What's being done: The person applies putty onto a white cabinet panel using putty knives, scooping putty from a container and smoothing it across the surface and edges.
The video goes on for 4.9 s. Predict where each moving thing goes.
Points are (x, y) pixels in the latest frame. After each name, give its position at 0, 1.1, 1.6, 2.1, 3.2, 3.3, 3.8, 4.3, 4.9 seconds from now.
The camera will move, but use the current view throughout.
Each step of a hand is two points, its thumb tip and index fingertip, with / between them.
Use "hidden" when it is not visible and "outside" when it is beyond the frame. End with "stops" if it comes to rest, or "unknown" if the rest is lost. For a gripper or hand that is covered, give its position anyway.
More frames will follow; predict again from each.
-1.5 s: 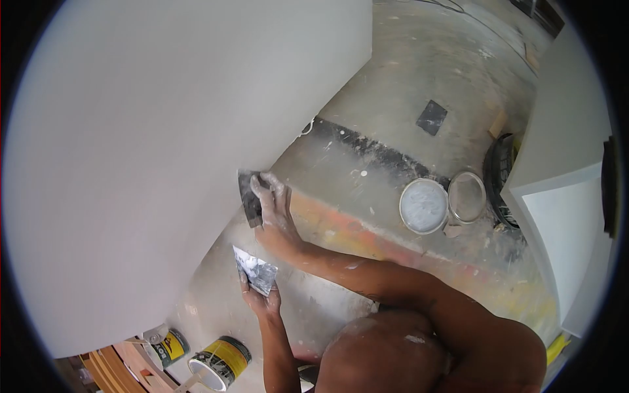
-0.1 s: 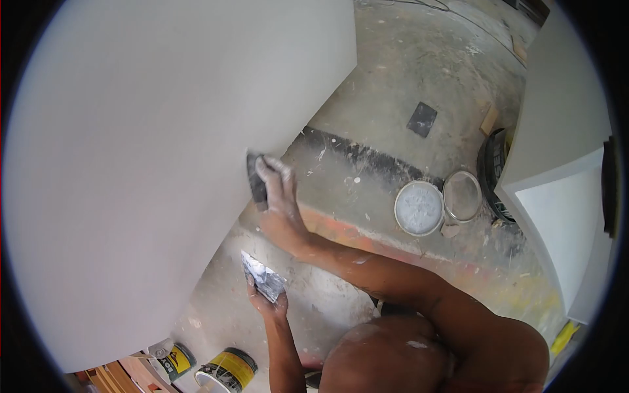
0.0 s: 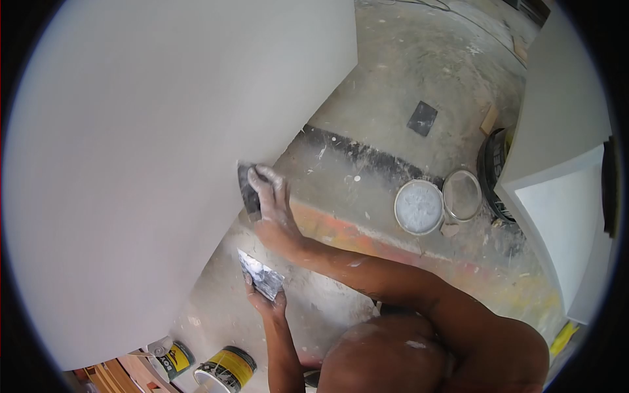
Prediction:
wide metal putty scraper: (261, 276) (281, 276) (267, 278) (300, 276) (288, 266) (287, 266) (307, 261) (306, 263) (304, 266)
wide metal putty scraper: (250, 189) (309, 118) (237, 231) (353, 158) (335, 223) (360, 172) (370, 78) (372, 69) outside
left hand: (248, 274)/(252, 263) (266, 276)/(271, 263) (253, 278)/(258, 267) (273, 272)/(280, 253) (270, 260)/(277, 254) (268, 261)/(277, 249) (289, 255)/(294, 241) (288, 258)/(292, 243) (286, 260)/(290, 245)
right hand: (261, 210)/(254, 171) (307, 136)/(307, 105) (259, 243)/(233, 217) (355, 172)/(335, 157) (356, 224)/(327, 222) (371, 181)/(353, 173) (377, 90)/(367, 73) (379, 81)/(370, 63) outside

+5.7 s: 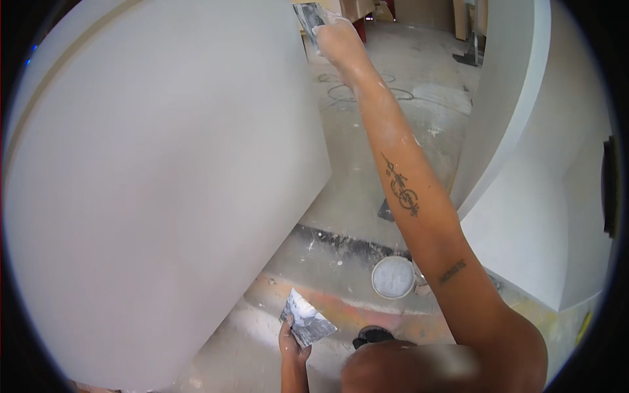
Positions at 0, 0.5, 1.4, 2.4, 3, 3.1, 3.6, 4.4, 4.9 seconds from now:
wide metal putty scraper: (307, 319) (305, 323) (281, 305) (289, 333) (293, 347) (300, 345) (251, 357) (175, 324) (215, 371)
wide metal putty scraper: (312, 22) (344, 64) (332, 305) (305, 305) (293, 310) (286, 288) (260, 291) (275, 59) outside
left hand: (288, 316)/(294, 306) (285, 322)/(292, 307) (268, 322)/(276, 312) (257, 335)/(266, 319) (269, 345)/(274, 331) (279, 354)/(279, 337) (216, 358)/(224, 331) (136, 334)/(156, 306) (179, 382)/(192, 358)
right hand: (323, 35)/(310, 21) (365, 58)/(346, 56) (342, 307)/(341, 299) (318, 310)/(298, 300) (303, 311)/(301, 298) (291, 296)/(292, 285) (305, 303)/(266, 286) (308, 37)/(294, 42) outside

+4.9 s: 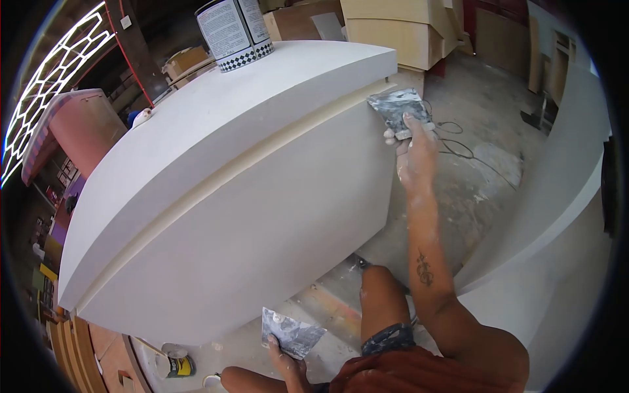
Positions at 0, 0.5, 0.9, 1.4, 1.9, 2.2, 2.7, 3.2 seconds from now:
wide metal putty scraper: (290, 333) (288, 336) (289, 337) (261, 360) (244, 356) (231, 366) (236, 374) (221, 390)
wide metal putty scraper: (401, 111) (323, 154) (272, 181) (297, 291) (347, 358) (294, 313) (236, 354) (226, 389)
left hand: (268, 337)/(275, 325) (269, 340)/(274, 331) (271, 342)/(276, 333) (250, 365)/(252, 354) (229, 372)/(228, 359) (242, 379)/(227, 370) (249, 384)/(245, 377) (199, 390)/(205, 379)
right hand: (409, 114)/(402, 113) (329, 160)/(322, 156) (275, 188)/(268, 189) (300, 289)/(300, 294) (355, 350)/(354, 349) (298, 314)/(292, 312) (237, 349)/(231, 340) (231, 387)/(211, 387)

